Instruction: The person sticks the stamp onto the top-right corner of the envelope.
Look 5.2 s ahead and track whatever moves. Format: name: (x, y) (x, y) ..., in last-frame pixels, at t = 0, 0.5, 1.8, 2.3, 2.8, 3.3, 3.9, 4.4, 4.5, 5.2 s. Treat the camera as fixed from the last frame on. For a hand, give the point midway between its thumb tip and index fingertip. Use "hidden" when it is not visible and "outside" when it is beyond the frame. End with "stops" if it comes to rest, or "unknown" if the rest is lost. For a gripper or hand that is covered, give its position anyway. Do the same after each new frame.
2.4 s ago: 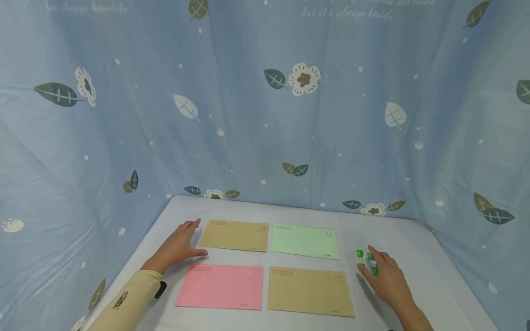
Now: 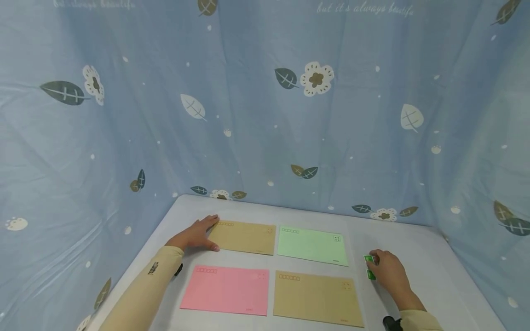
green postage stamp: (369, 259) (368, 259) (361, 252) (352, 247) (346, 244) (340, 243) (333, 241) (327, 241) (326, 240) (316, 238)
right hand: (371, 262) (373, 260) (365, 253) (356, 247) (348, 245) (343, 243) (335, 241) (329, 240) (327, 239) (317, 238)

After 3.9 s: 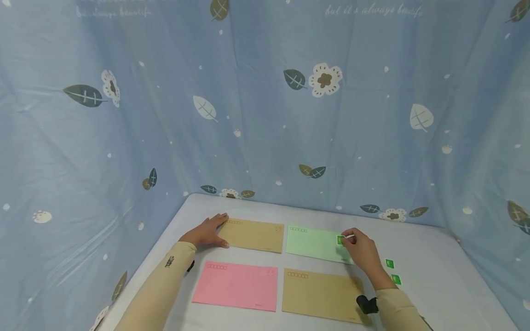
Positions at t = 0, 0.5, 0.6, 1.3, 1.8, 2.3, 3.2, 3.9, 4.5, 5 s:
green postage stamp: (341, 240) (335, 240) (334, 239) (324, 237) (316, 237) (310, 236) (297, 234) (287, 232) (282, 231) (278, 229)
right hand: (343, 240) (336, 239) (335, 238) (325, 237) (318, 236) (310, 235) (298, 233) (288, 232) (283, 231) (279, 228)

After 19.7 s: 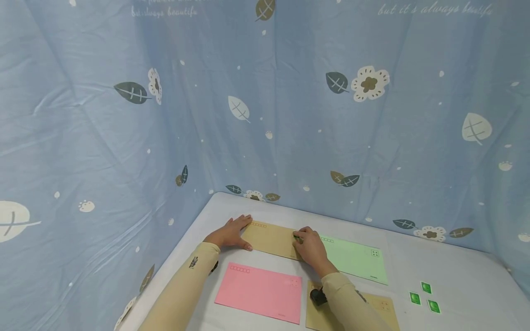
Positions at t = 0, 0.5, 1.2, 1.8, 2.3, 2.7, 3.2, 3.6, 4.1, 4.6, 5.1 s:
right hand: (292, 240) (292, 240) (294, 238) (295, 237) (299, 236) (305, 236) (312, 237) (319, 238) (328, 241) (337, 243) (347, 247)

